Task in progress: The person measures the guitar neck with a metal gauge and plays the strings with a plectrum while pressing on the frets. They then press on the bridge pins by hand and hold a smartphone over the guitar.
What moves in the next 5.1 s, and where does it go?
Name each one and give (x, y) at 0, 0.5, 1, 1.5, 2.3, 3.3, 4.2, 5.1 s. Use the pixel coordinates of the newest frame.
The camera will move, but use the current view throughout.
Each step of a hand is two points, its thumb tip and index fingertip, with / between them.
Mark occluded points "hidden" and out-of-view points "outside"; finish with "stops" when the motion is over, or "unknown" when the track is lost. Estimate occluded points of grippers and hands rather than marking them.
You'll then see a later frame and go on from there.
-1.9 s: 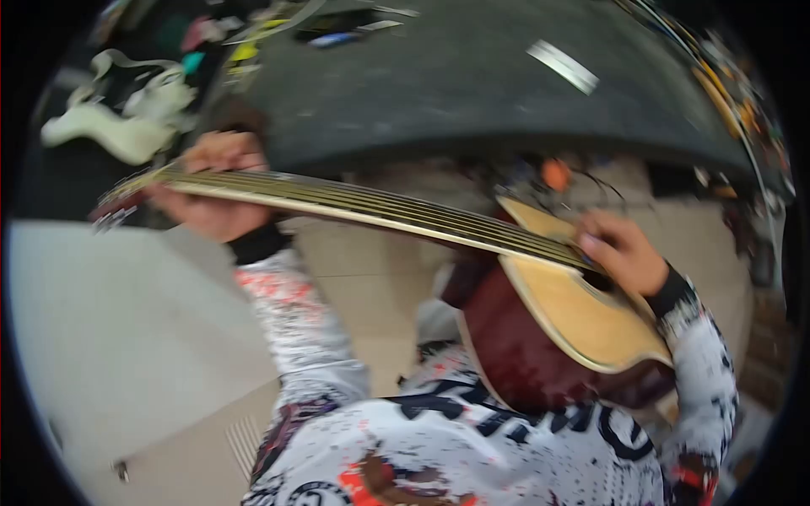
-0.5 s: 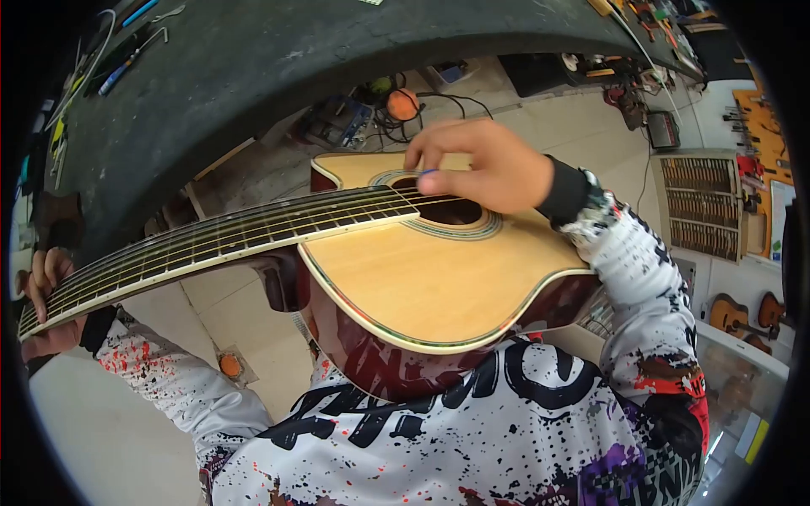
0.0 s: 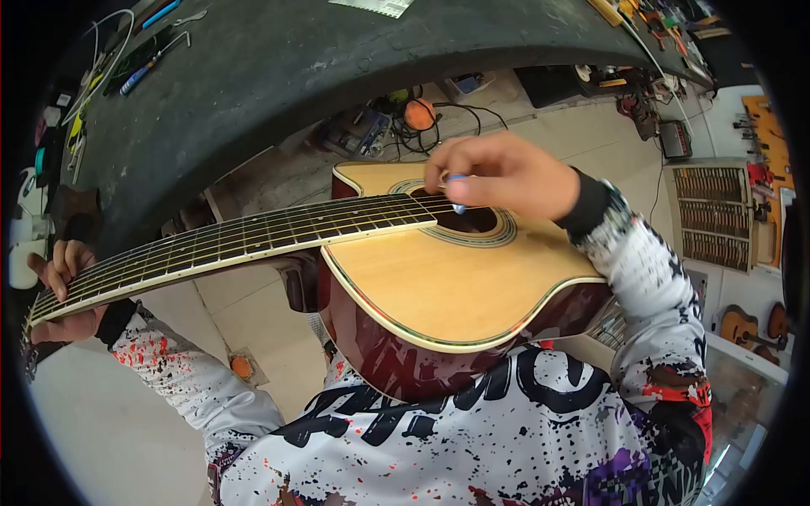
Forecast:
acoustic guitar with light wood top: (420, 230) (420, 235) (412, 228) (410, 223) (416, 242) (417, 261) (392, 253) (394, 279)
notched metal gauge: (372, 5) (372, 5) (372, 5) outside (251, 180) (250, 188) (233, 93) (240, 179)
blue plectrum: (457, 185) (500, 143) hidden hidden hidden hidden hidden hidden
left hand: (43, 344)/(36, 246) (45, 348)/(47, 280) (41, 335)/(39, 260) (46, 335)/(45, 256) (35, 325)/(39, 233) (29, 304)/(39, 217) (34, 289)/(49, 207) (54, 283)/(77, 200)
right hand: (448, 190)/(459, 193) (494, 147)/(498, 151) outside (376, 3)/outside (221, 198)/(241, 191) (213, 219)/(234, 214) (199, 107)/(216, 106) (204, 205)/(225, 199)

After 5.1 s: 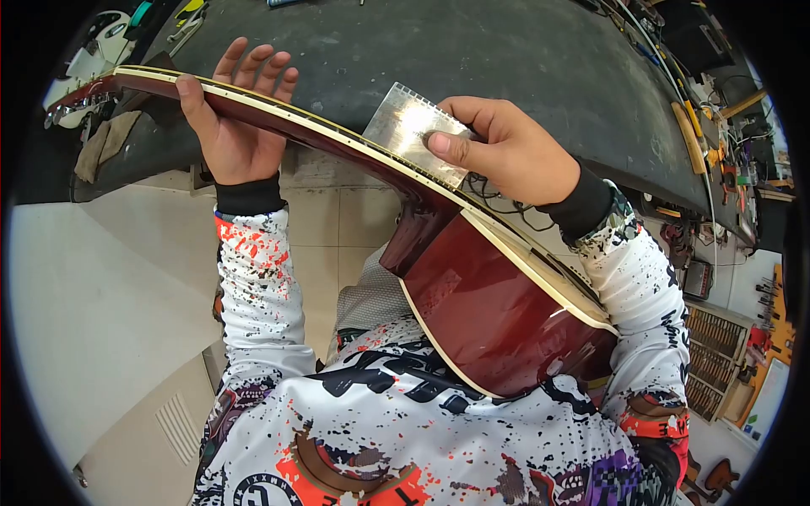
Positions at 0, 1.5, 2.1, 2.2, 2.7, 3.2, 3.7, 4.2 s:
acoustic guitar with light wood top: (500, 266) (502, 265) (529, 260) (530, 259) (518, 262) (511, 255) (511, 251) (515, 244)
notched metal gauge: (418, 137) (422, 131) (524, 72) (522, 74) (519, 68) (423, 153) stops
left hand: (174, 84)/(247, 40) (178, 88)/(252, 41) (384, 187)/(408, 123) (387, 197)/(395, 120) (273, 228)/(299, 119) (283, 176)/(291, 111) (277, 165)/(296, 105) (292, 157)/(303, 99)
right hand: (429, 137)/(422, 143) (433, 126)/(426, 132) (527, 82)/(553, 61) (523, 88)/(552, 75) (528, 89)/(546, 80) (437, 167)/(431, 163) (427, 174)/(420, 168) (433, 176)/(422, 167)

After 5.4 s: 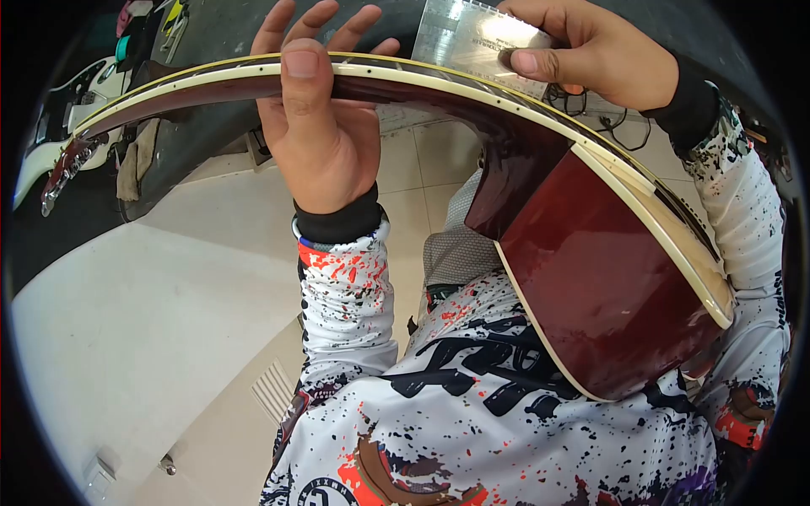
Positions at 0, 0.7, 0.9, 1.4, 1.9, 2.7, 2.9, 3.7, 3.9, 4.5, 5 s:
acoustic guitar with light wood top: (620, 209) (623, 209) (624, 209) (645, 196) (647, 193) (648, 192) (650, 186) (646, 229) (634, 274) (656, 268) (650, 231)
notched metal gauge: (485, 44) (529, 27) (514, 39) (523, 38) outside stops
blue plectrum: hidden hidden hidden hidden hidden (650, 141) (653, 138) (659, 153) (670, 148) (681, 167) (668, 166)
right hand: (517, 62)/(485, 60) (574, 45)/(535, 32) (562, 55)/(525, 47) (553, 48)/(527, 39) unknown

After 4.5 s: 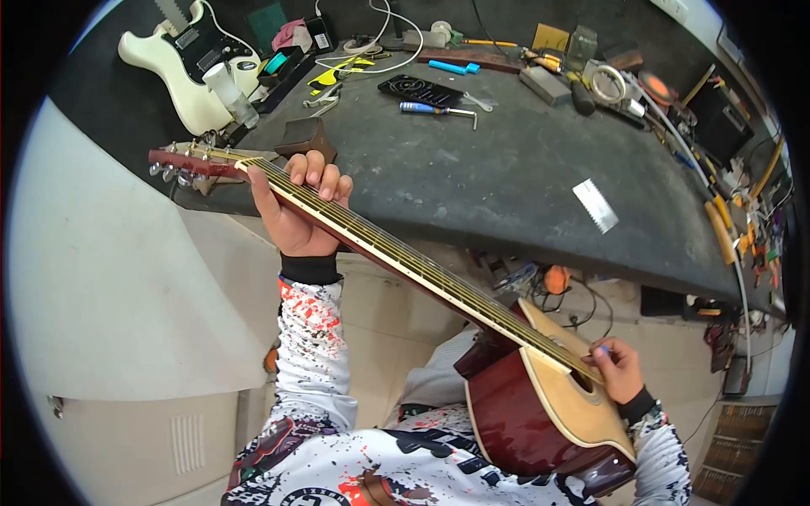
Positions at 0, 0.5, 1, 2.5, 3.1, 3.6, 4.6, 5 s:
blue plectrum: (604, 349) (596, 350) (596, 351) (585, 334) (590, 362) (590, 338) (598, 337) (601, 337)
left hand: (245, 167)/(298, 180) (232, 179)/(297, 185) (232, 181)/(305, 149) (224, 195)/(319, 132) (227, 189)/(303, 152) (227, 169)/(282, 132) (209, 173)/(264, 175) (211, 188)/(253, 179)
right hand: (596, 350)/(594, 355) (592, 349)/(593, 355) (587, 356)/(591, 356) (580, 337)/(580, 344) (596, 352)/(596, 358) (591, 340)/(592, 346) (586, 337)/(589, 345) (602, 338)/(599, 344)

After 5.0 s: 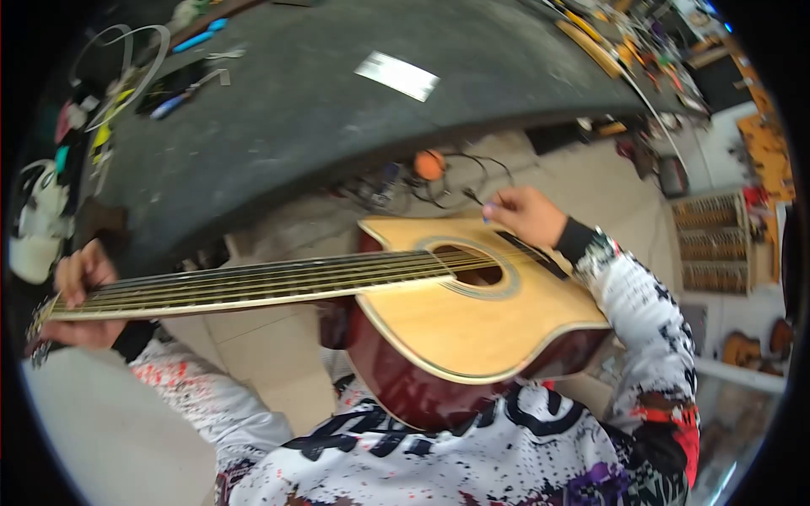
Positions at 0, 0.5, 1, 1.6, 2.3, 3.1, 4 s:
acoustic guitar with light wood top: (440, 283) (428, 285) (426, 290) (429, 292) (445, 293) (613, 413) (410, 318)
blue plectrum: (489, 209) (492, 224) (513, 186) (514, 206) (587, 226) (701, 372) (694, 387)
left hand: (48, 339)/(66, 300) (60, 307)/(71, 298) (62, 305)/(72, 299) (67, 296)/(74, 297) (168, 326)/(213, 273) (75, 353)/(63, 287) unknown
right hand: (489, 210)/(492, 217) (495, 221)/(492, 227) (513, 184)/(507, 186) (510, 209)/(513, 215) (580, 223)/(582, 227) (702, 365)/(697, 355) (678, 376)/(690, 376)

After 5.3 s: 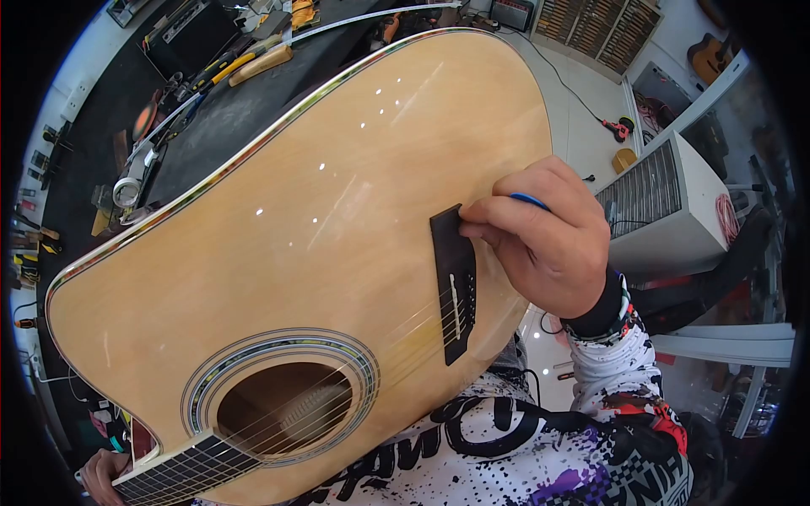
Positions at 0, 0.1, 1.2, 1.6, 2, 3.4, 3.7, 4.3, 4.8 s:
acoustic guitar with light wood top: (281, 390) (281, 388) (285, 377) (279, 372) (278, 376) (242, 377) (242, 386) (273, 372) (276, 372)
blue plectrum: (529, 201) (522, 191) (489, 169) (462, 155) (573, 164) hidden hidden (527, 189) hidden
right hand: (478, 222)/(483, 205) (478, 221)/(481, 204) (483, 209)/(475, 198) (470, 204)/(455, 189) (528, 195)/(529, 182) (544, 180)/(544, 173) (506, 202)/(492, 195) (513, 187)/(504, 175) (447, 191)/(446, 189)

